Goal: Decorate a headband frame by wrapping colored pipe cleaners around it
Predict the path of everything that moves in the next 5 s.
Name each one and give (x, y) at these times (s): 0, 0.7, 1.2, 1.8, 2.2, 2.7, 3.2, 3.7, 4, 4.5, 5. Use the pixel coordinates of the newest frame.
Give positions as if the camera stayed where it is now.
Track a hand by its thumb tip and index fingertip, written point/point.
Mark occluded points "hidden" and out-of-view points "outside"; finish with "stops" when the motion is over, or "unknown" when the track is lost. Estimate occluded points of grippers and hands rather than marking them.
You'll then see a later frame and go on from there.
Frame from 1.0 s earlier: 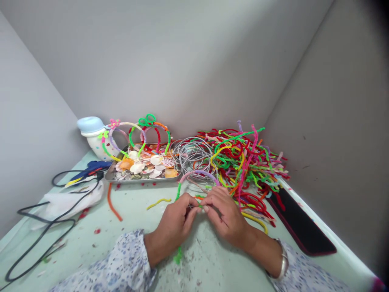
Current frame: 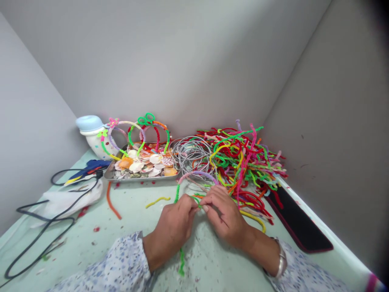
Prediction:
pink, purple and green wrapped headband: (198, 173) (197, 171) (203, 154) (203, 156) (200, 156) (201, 156) (199, 160) (200, 169) (199, 168) (197, 170) (198, 165)
long green pipe cleaner: (182, 257) (178, 253) (175, 189) (183, 182) (183, 183) (180, 186) (181, 190) stops
left hand: (194, 208)/(196, 211) (190, 204)/(193, 204) (194, 205)/(196, 198) (196, 198)/(196, 198) (194, 195)/(196, 203) (194, 195)/(194, 204) (195, 198)/(196, 204) (198, 201)/(197, 201) (196, 201)/(196, 198) (197, 202)/(198, 201) (197, 202)/(197, 204)
right hand: (206, 206)/(202, 209) (212, 196)/(212, 205) (206, 192)/(202, 198) (206, 193)/(205, 197) (205, 194)/(204, 199) (205, 194)/(204, 199) (206, 192)/(206, 198) (203, 199)/(199, 199) stops

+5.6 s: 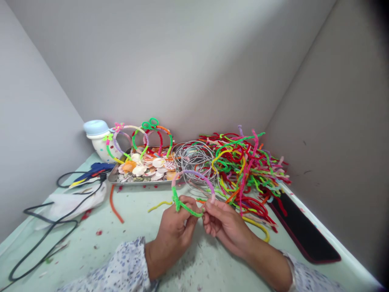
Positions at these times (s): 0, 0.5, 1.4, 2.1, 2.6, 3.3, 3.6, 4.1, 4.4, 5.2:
pink, purple and green wrapped headband: (196, 173) (197, 172) (209, 158) (227, 153) (232, 152) stops
long green pipe cleaner: (182, 204) (183, 200) (191, 191) (179, 187) (180, 182) (180, 181) (175, 186) (180, 181) stops
left hand: (196, 213)/(206, 217) (196, 210)/(205, 210) (204, 214)/(207, 206) (187, 193)/(186, 201) (182, 194)/(181, 203) (185, 193)/(179, 182) (182, 189)/(184, 197) (190, 200)/(187, 186) (188, 196)/(178, 183) (184, 192)/(182, 201)
right hand: (206, 203)/(205, 213) (207, 200)/(205, 207) (213, 194)/(209, 197) (220, 187)/(218, 188) (223, 185)/(220, 187) (221, 188)/(216, 187) (220, 189)/(215, 188) (219, 189)/(215, 188) (222, 187)/(217, 186) (221, 186)/(217, 186)

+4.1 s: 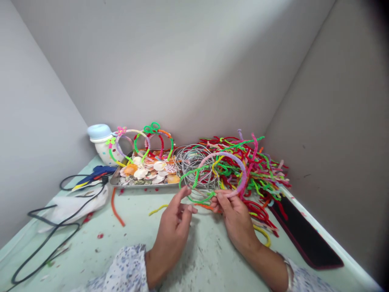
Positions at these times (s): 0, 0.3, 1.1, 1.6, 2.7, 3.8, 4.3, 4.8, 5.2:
pink, purple and green wrapped headband: (227, 154) (232, 153) (230, 154) (217, 158) (201, 172) (198, 172) (214, 162) (209, 163) (210, 163)
long green pipe cleaner: (181, 185) (181, 186) (182, 187) (171, 196) (166, 190) (161, 188) (184, 177) (176, 190) (168, 197)
left hand: (190, 204)/(188, 189) (188, 199)/(178, 187) (185, 196)/(182, 205) (207, 210)/(205, 205) (198, 208)/(201, 208) (195, 212)/(202, 210) (197, 211)/(198, 214) (199, 210)/(202, 213) (201, 210)/(201, 213)
right hand: (220, 193)/(216, 192) (222, 191)/(218, 190) (222, 190)/(217, 190) (211, 201)/(207, 201) (208, 203)/(203, 209) (206, 208)/(205, 214) (212, 199)/(210, 203) (207, 204)/(203, 207) (206, 205)/(203, 209)

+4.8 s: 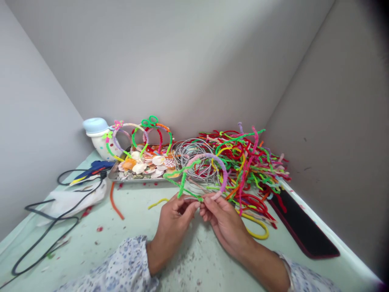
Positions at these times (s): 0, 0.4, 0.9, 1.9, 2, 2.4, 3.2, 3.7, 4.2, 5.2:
pink, purple and green wrapped headband: (208, 156) (209, 156) (207, 155) (198, 166) (198, 165) (199, 164) (205, 162) (213, 156) (221, 153) (199, 171)
long green pipe cleaner: (175, 183) (167, 190) (161, 207) (158, 204) (158, 204) (160, 204) (189, 192) (194, 197) (189, 220) (183, 205)
left hand: (198, 203)/(201, 206) (200, 202)/(200, 206) (198, 203)/(199, 202) (196, 206)/(198, 213) (196, 205)/(198, 213) (196, 205)/(198, 209) (201, 206)/(203, 201) (207, 213)/(207, 202) (195, 216)/(212, 208) (199, 205)/(208, 208)
right hand: (206, 196)/(202, 199) (205, 197)/(202, 202) (205, 198)/(201, 203) (205, 199)/(202, 208) (204, 200)/(202, 208) (205, 198)/(203, 207) (208, 194)/(205, 203) (212, 192)/(208, 200) (215, 189)/(213, 195) (207, 195)/(205, 208)

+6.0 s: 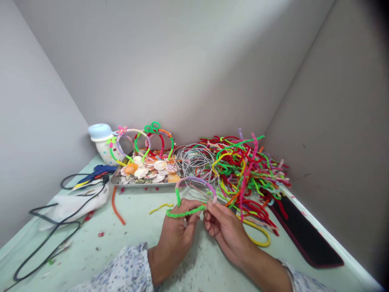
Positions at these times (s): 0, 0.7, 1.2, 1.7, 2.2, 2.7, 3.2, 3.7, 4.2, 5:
pink, purple and green wrapped headband: (198, 179) (198, 180) (203, 168) (202, 172) (200, 179) (200, 180) (196, 183) (194, 185) (206, 173) (215, 164)
long green pipe cleaner: (185, 214) (185, 245) (181, 229) (183, 236) (187, 241) (187, 247) (174, 262) (174, 270) (188, 227) (192, 246)
left hand: (198, 213)/(206, 208) (199, 216)/(209, 218) (198, 204)/(199, 214) (204, 210)/(203, 216) (201, 214)/(202, 218) (200, 217)/(201, 218) (198, 219)/(201, 221) (198, 219)/(200, 223) (200, 207)/(194, 205) (206, 215)/(211, 218)
right hand: (209, 201)/(207, 214) (210, 201)/(208, 212) (208, 203)/(207, 213) (209, 203)/(207, 214) (209, 202)/(207, 214) (210, 202)/(209, 213) (209, 203)/(209, 214) (208, 204)/(210, 215) (213, 198)/(212, 206) (216, 197)/(212, 205)

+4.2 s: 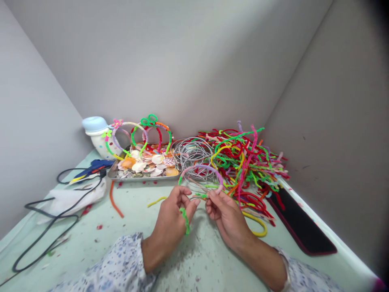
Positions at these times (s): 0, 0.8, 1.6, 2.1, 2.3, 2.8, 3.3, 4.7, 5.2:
pink, purple and green wrapped headband: (204, 166) (213, 156) (208, 154) (200, 164) (199, 167) (197, 169) (197, 172) (201, 168) (204, 166)
long green pipe cleaner: (185, 219) (190, 237) (186, 188) (183, 189) (183, 190) (184, 191) (184, 192) (180, 202) (174, 192)
left hand: (198, 200)/(192, 197) (204, 207)/(209, 210) (204, 201)/(203, 201) (201, 203)/(200, 207) (201, 203)/(200, 206) (201, 203)/(200, 208) (200, 204)/(202, 205) (199, 208)/(201, 197) (199, 198)/(198, 204)
right hand: (211, 190)/(209, 198) (213, 190)/(210, 198) (207, 196)/(203, 201) (206, 195)/(204, 206) (207, 194)/(204, 206) (206, 194)/(205, 206) (207, 194)/(206, 204) (210, 191)/(208, 200) (205, 194)/(203, 204)

